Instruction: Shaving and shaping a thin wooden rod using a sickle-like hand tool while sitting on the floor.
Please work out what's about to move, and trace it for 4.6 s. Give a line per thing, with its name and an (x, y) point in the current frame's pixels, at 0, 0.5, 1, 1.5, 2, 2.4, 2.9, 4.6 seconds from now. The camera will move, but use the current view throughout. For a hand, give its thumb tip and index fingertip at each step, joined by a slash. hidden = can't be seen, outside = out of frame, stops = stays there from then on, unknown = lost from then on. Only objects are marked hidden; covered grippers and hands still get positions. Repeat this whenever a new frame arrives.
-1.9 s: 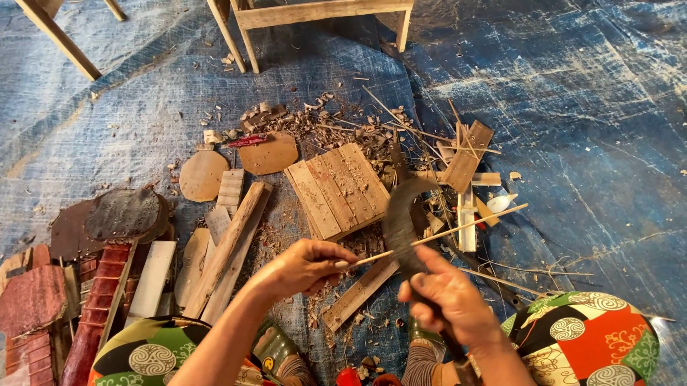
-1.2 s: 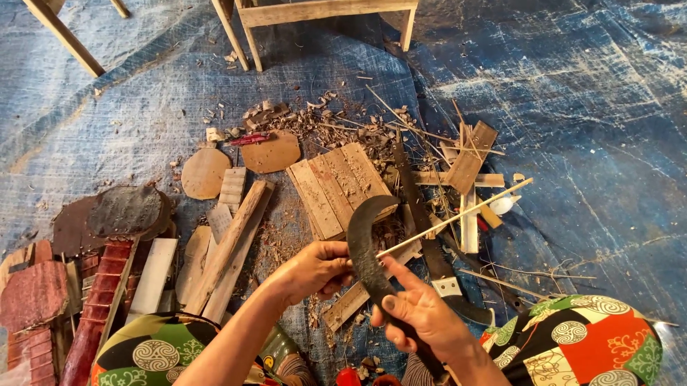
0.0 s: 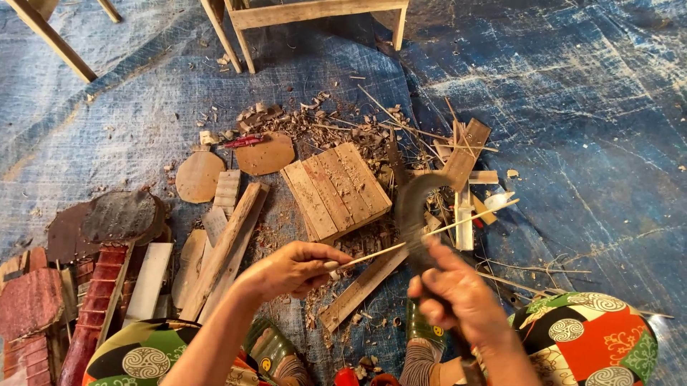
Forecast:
curved sickle knife: (424, 268) (389, 286) (493, 264) (402, 274) (398, 285) (458, 266) (576, 236) hidden
thin wooden rod: (425, 236) (429, 220) (389, 247) (418, 233) (417, 223) (408, 241) (274, 116) (161, 342)
left hand: (334, 262)/(351, 264) (342, 255)/(359, 256) (301, 269)/(318, 269) (326, 263)/(343, 263) (332, 259)/(347, 262) (317, 260)/(333, 261) (208, 198)/(223, 189) outside
right hand: (429, 275)/(419, 236) (388, 287)/(379, 238) (492, 257)/(483, 216) (406, 279)/(393, 242) (398, 286)/(388, 244) (457, 264)/(448, 228) (593, 208)/(579, 183) unknown

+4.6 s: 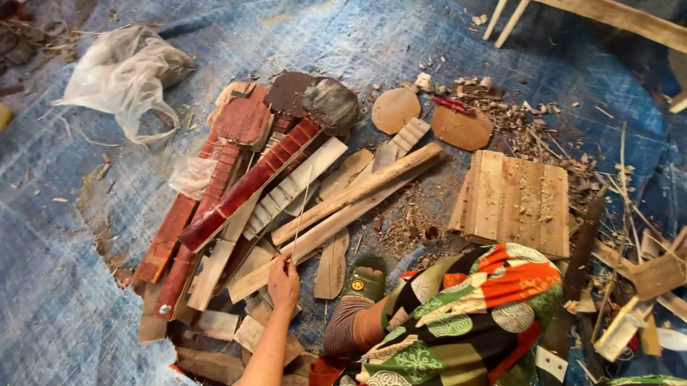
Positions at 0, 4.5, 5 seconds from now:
thin wooden rod: (301, 214) (471, 214) (471, 214)

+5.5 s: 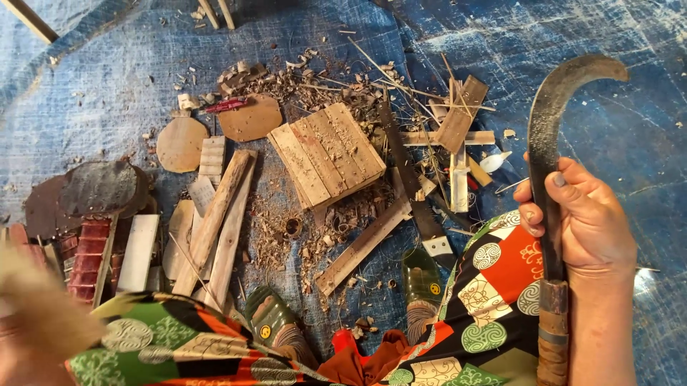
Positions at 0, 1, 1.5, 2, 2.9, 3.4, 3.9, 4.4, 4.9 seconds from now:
curved sickle knife: (547, 198) (541, 195) (534, 198) (544, 200) (565, 206) (452, 239) (309, 250) stops
long brown bamboo slat: (371, 238) (372, 240) (375, 240) (381, 228) (309, 197) (239, 176) (185, 208) (161, 215) (156, 215)
short pale bamboo slat: (48, 306) (408, 274) stops
left hand: (89, 372)/(73, 354) (324, 273)/(322, 276) (340, 281)/(334, 282) (354, 271)/(348, 273) (287, 175)/(283, 161) (116, 126)/(126, 126) (78, 148)/(104, 142) (33, 140)/(71, 142) (49, 127)/(71, 138)
right hand: (552, 176)/(536, 159) (543, 170)/(526, 161) (536, 170)/(521, 158) (551, 172)/(535, 161) (565, 186)/(554, 165) (459, 245)/(446, 242) (308, 236)/(302, 254) (315, 286)/(312, 282) (312, 293)/(309, 291)

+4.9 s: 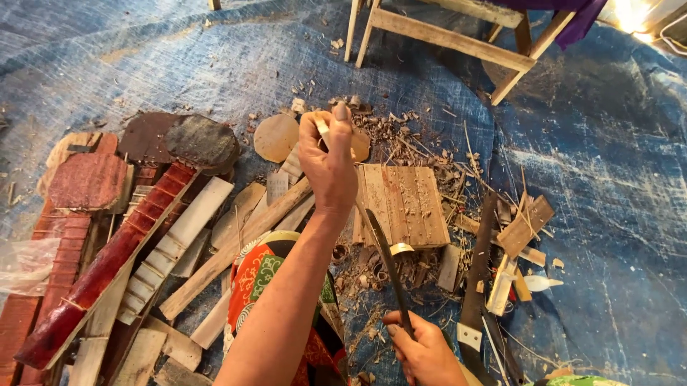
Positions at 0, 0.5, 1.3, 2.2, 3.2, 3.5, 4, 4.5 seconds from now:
curved sickle knife: (398, 289) (395, 297) (392, 300) (413, 308) (443, 317) (525, 334) (589, 359) (554, 345)
long brown bamboo slat: (362, 209) (347, 211) (353, 220) (358, 215) (402, 216) (407, 230) (451, 294) (433, 305)
left hand: (342, 114)/(341, 126) (310, 111)/(312, 130) (333, 127)/(326, 134) (330, 129)/(335, 136) (343, 139)/(387, 152) (283, 126)/(347, 130) (417, 188)/(422, 178) (477, 307)/(497, 301)
right hand: (392, 328)/(384, 325) (389, 333)/(382, 329) (387, 342)/(379, 337) (414, 341)/(395, 338) (449, 333)/(422, 329) (509, 343)/(506, 321) (555, 377)/(548, 368) (526, 383)/(537, 326)

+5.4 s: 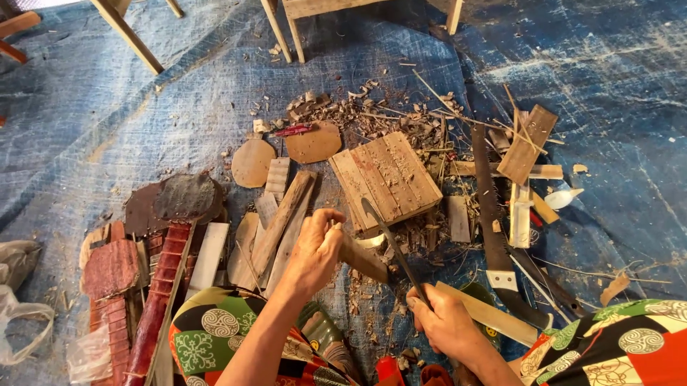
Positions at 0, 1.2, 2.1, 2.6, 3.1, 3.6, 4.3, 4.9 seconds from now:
curved sickle knife: (411, 277) (379, 292) (390, 295) (393, 301) (397, 282) (395, 286) stops
long brown bamboo slat: (360, 257) (361, 268) (355, 266) (346, 258) (349, 255) (356, 259) (348, 254) (346, 253)
left hand: (337, 226)/(344, 222) (335, 258)/(333, 249) (328, 257)/(326, 248) (330, 247)/(335, 241) (334, 250)/(335, 246) (345, 255)/(345, 249) (338, 253)/(331, 239) (325, 248)/(334, 239)
right hand: (411, 303)/(407, 304) (384, 320)/(387, 330) (393, 320)/(397, 330) (389, 324)/(389, 328) (396, 312)/(392, 312) (398, 328)/(390, 315) (392, 313)/(383, 307) (395, 313)/(385, 308)

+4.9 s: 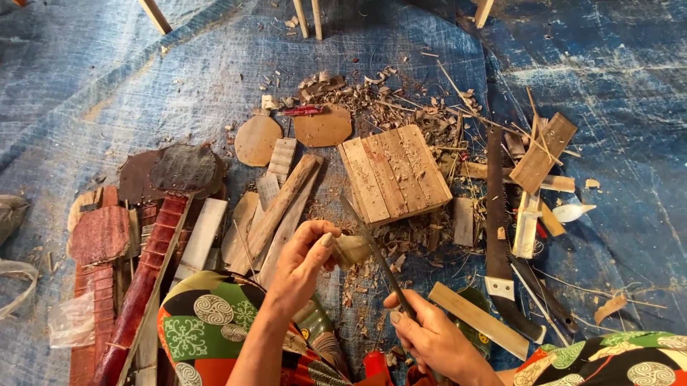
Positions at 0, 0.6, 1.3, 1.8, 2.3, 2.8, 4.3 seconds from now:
curved sickle knife: (394, 284) (380, 287) (375, 284) (376, 283) (378, 281) (377, 281) (377, 274)
long brown bamboo slat: (351, 251) (340, 246) (337, 241) stops
left hand: (330, 244)/(339, 235) (317, 238)/(319, 226) (311, 234)/(316, 220) (308, 232)/(314, 216) (307, 230)/(315, 214) (308, 231)/(316, 212) (303, 227)/(307, 206)
right hand: (395, 315)/(385, 308) (373, 307)/(378, 314) (370, 303)/(373, 308) (370, 301)/(373, 306) (371, 298)/(376, 305) (368, 300)/(373, 305) (368, 296)/(368, 297)

